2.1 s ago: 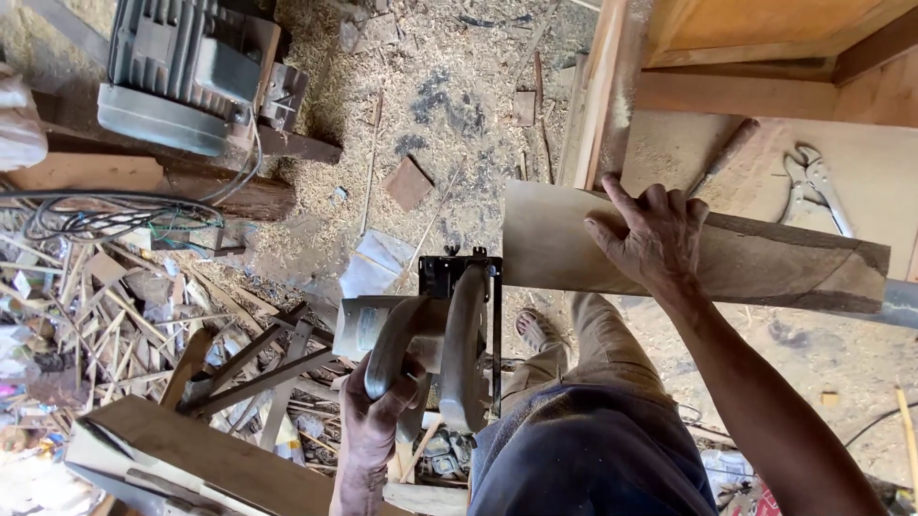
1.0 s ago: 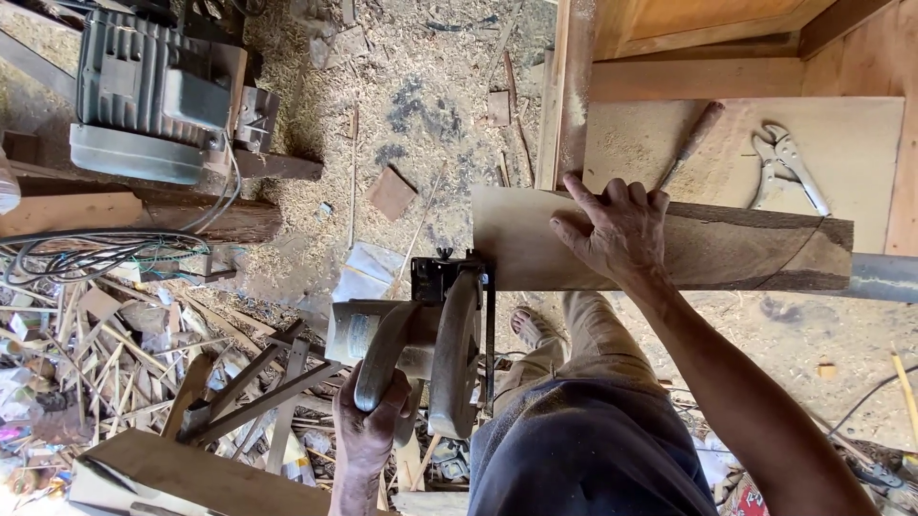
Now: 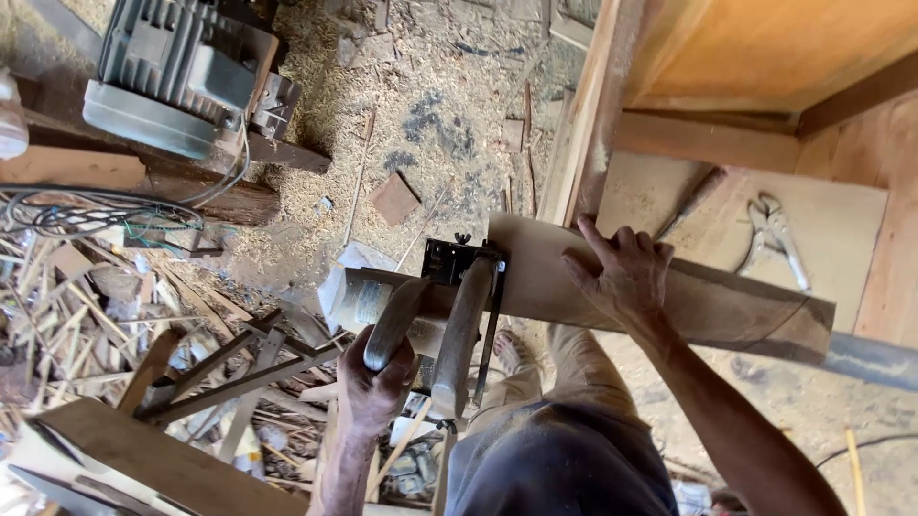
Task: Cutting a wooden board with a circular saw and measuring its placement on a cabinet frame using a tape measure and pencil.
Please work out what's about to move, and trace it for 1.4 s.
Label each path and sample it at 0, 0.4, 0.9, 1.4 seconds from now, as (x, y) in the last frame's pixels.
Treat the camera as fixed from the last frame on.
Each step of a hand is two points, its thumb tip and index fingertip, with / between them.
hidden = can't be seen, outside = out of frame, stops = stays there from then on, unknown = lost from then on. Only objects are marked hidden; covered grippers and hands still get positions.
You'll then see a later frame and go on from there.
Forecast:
handheld circular saw: (423, 320) (430, 299) (436, 261) (435, 212)
tapered wooden board: (656, 294) (641, 286) (638, 282) (632, 286)
left hand: (403, 353)/(400, 359) (412, 321)/(415, 324) (440, 276)/(431, 274) (443, 211)/(439, 211)

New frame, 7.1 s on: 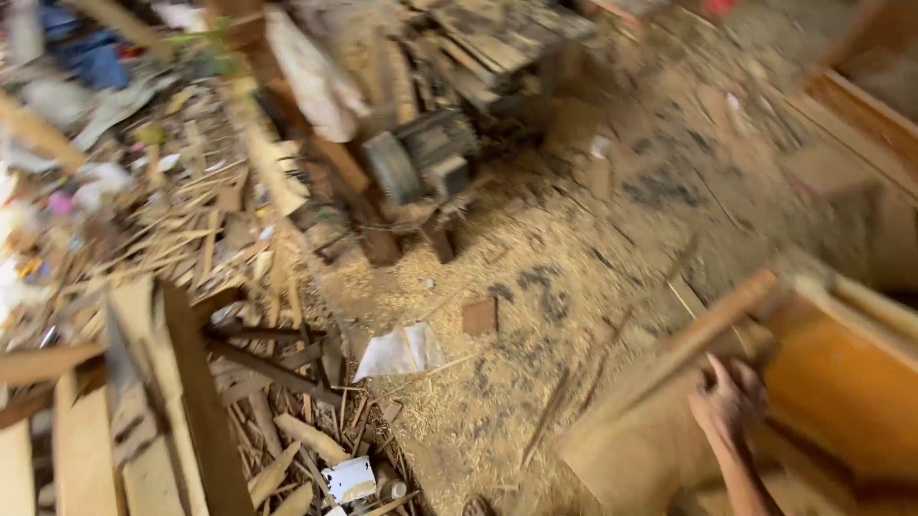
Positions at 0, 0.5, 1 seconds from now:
right hand: (705, 382)/(710, 359) (729, 463)/(751, 450) outside

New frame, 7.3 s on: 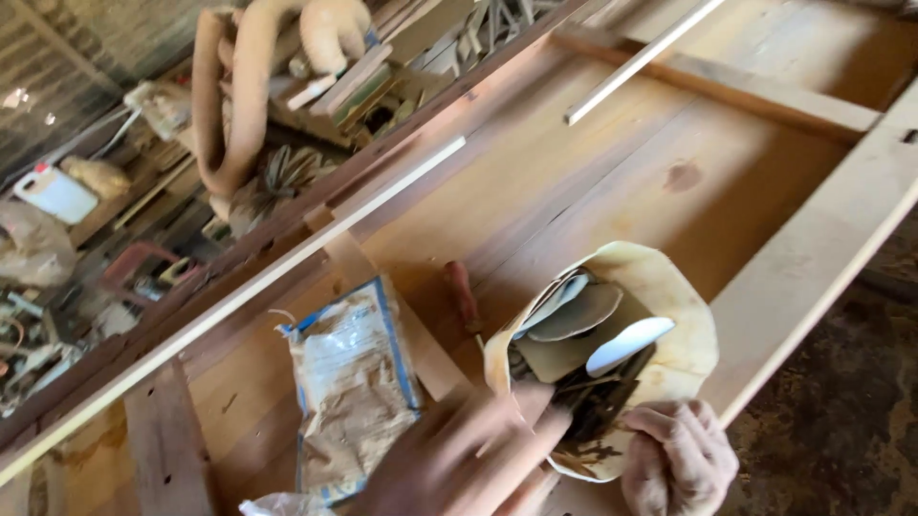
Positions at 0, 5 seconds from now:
red-handled screwdriver: (469, 315) outside
left hand: (544, 457)/(560, 418) outside
right hand: (652, 422)/(621, 418) outside

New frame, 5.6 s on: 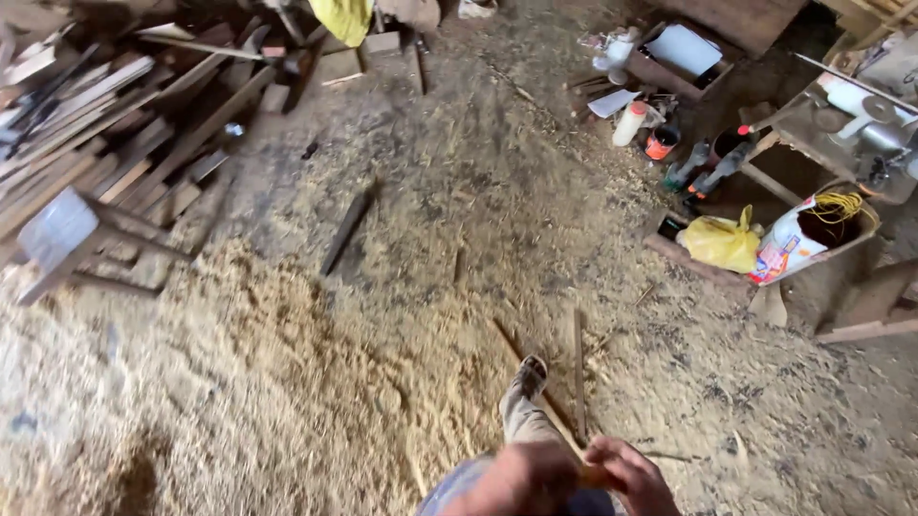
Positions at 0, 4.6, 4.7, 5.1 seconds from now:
left hand: (560, 482)/(555, 485) (774, 197)/(758, 196) (786, 230)/(784, 230) (833, 233)/(816, 236)

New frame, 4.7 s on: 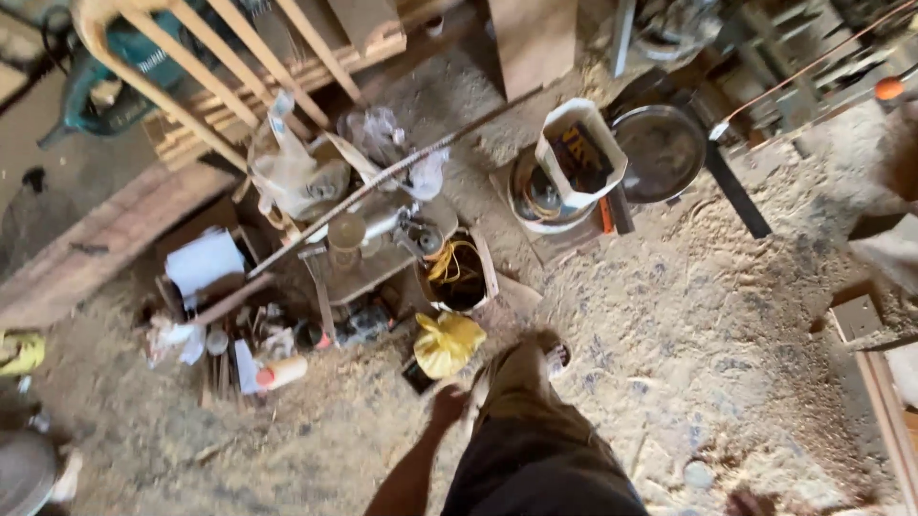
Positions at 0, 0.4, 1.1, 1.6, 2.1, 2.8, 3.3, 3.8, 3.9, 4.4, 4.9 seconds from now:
left hand: (471, 400)/(470, 394) (487, 358)/(484, 365) (545, 151)/(541, 145) (576, 133)/(587, 123) (566, 146)/(574, 144) (566, 148)/(574, 148) (569, 157)/(571, 163) (541, 170)/(541, 172) (544, 155)/(552, 156) (536, 180)/(548, 177) (527, 168)/(555, 188)
right hand: (757, 492)/(748, 475) (688, 441)/(688, 430) (688, 378)/(691, 372) (660, 401)/(665, 396) (663, 385)/(666, 381) (656, 382)/(660, 379) (655, 377)/(656, 380) (642, 387)/(646, 385) (640, 389)/(644, 386) (639, 395)/(642, 395) (640, 389)/(640, 387)

